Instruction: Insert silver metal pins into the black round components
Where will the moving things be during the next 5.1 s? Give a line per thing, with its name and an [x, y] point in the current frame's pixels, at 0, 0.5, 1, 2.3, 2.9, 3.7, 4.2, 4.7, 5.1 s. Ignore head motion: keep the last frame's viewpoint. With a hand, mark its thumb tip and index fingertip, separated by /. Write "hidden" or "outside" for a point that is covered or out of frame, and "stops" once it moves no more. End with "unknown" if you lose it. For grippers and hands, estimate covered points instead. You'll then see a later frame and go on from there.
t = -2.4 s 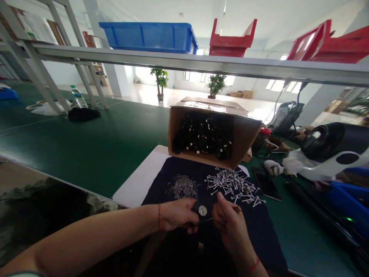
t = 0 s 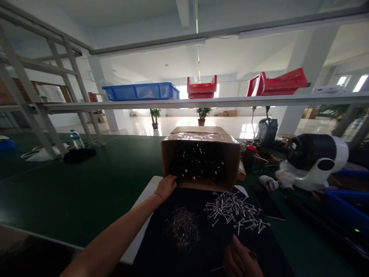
black round component with silver cap: hidden [191, 276] hidden [187, 261] [190, 265] [194, 273] [189, 267] [182, 254] [182, 256]
thin metal rod tool: [217, 269] hidden hidden [203, 234] [208, 237] [219, 267] hidden hidden hidden
silver metal pin: hidden hidden hidden hidden hidden hidden hidden [207, 241] [199, 262]
left hand: [181, 183]/[179, 181] [189, 261]/[194, 256] unknown
right hand: [234, 235]/[240, 267] outside/[191, 263] outside/[186, 266] [199, 271]/outside [198, 271]/outside outside [225, 247]/[213, 236] [214, 234]/[211, 232] [206, 256]/[204, 259]

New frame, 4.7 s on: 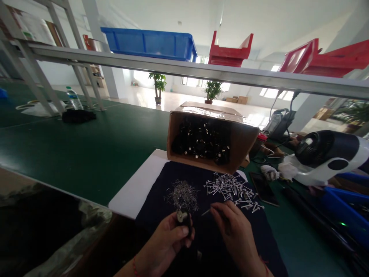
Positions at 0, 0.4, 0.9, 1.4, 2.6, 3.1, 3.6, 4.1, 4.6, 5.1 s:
black round component with silver cap: [183, 220] [184, 222] [189, 214] [196, 217] [203, 219] hidden hidden hidden hidden hidden
black round component with silver cap: hidden hidden hidden hidden hidden hidden hidden hidden [179, 242] [167, 253]
thin metal rod tool: hidden hidden [211, 211] [209, 226] [220, 226] [218, 223] [218, 223] [219, 224] [199, 224] [204, 216]
silver metal pin: [206, 212] [198, 228] hidden hidden hidden hidden hidden hidden hidden hidden
left hand: [190, 231]/[190, 222] [191, 234]/[192, 219] [196, 228]/[195, 221] [198, 233]/[201, 225] [198, 235]/[200, 224] unknown
right hand: [214, 208]/[211, 206] [206, 225]/[203, 226] [200, 226]/[197, 230] [226, 204]/[229, 231] [239, 211]/[244, 236] [237, 211]/[239, 231] [237, 211]/[239, 231] [237, 212]/[235, 233] [188, 251]/[189, 225] unknown

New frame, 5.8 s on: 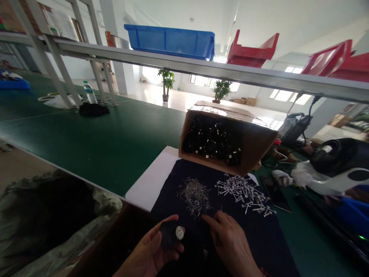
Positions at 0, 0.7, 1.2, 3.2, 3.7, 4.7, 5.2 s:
black round component with silver cap: [172, 234] [178, 236] [188, 236] [205, 238] [200, 231] [206, 221] [207, 221]
thin metal rod tool: [221, 209] [223, 209] [224, 208] [241, 242] hidden hidden [236, 214]
silver metal pin: hidden hidden hidden hidden hidden [225, 220] [216, 230]
left hand: [162, 232]/[175, 219] [169, 233]/[181, 220] [179, 236]/[190, 222] [215, 257]/[211, 246] [212, 245]/[206, 231] [218, 234]/[212, 226] [215, 233]/[213, 226]
right hand: [216, 226]/[202, 219] [209, 219]/[203, 215] [212, 225]/[208, 230] [233, 263]/[217, 251] [241, 201]/[237, 199] [232, 216]/[231, 223] [225, 232]/[218, 232]

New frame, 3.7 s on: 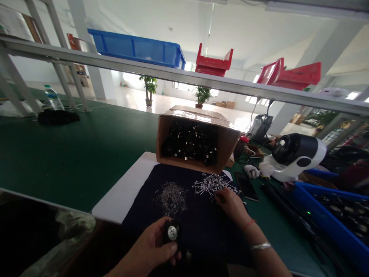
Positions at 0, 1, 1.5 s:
black round component with silver cap: [171, 233] [177, 221] [176, 221]
silver metal pin: hidden [202, 218] [187, 229]
left hand: [180, 245]/[178, 232] [186, 232]/[183, 226] [182, 231]/[183, 225]
right hand: [217, 197]/[214, 196] [208, 213]/[206, 220] [195, 229]/[189, 230]

